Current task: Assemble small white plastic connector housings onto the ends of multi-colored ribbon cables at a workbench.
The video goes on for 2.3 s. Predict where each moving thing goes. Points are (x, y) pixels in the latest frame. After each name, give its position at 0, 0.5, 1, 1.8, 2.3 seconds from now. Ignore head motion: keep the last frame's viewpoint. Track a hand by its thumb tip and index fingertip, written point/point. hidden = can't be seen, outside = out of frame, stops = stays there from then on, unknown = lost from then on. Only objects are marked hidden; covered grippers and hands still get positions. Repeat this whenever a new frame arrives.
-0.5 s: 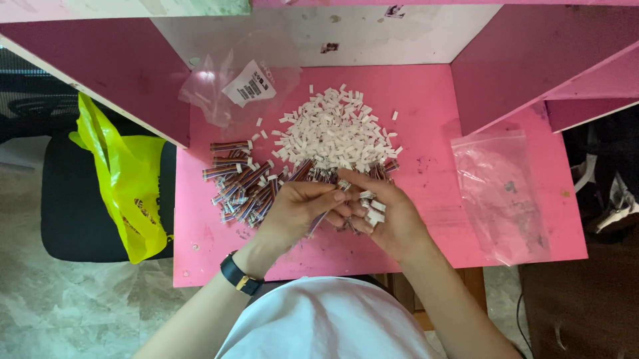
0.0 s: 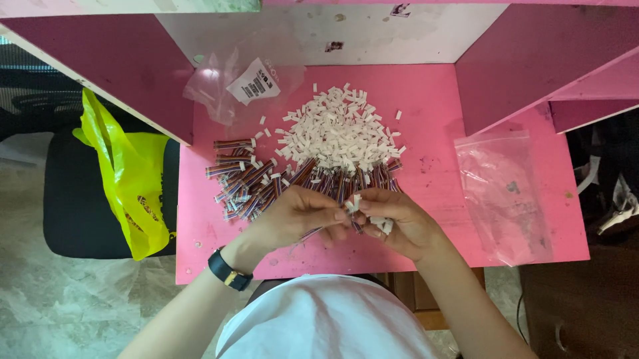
small white connector housing: (355, 201) (355, 216) (354, 216) (347, 208) (343, 209)
handful of white connector housings: (382, 224) (391, 232) (397, 236) hidden hidden
left hand: (338, 215)/(347, 221) (340, 223)/(346, 229) (341, 223)/(345, 228) (335, 213)/(338, 227) (326, 207)/(329, 211)
right hand: (365, 207)/(354, 199) (366, 218)/(356, 204) (364, 222)/(356, 209) (349, 215)/(348, 204) (344, 217)/(341, 206)

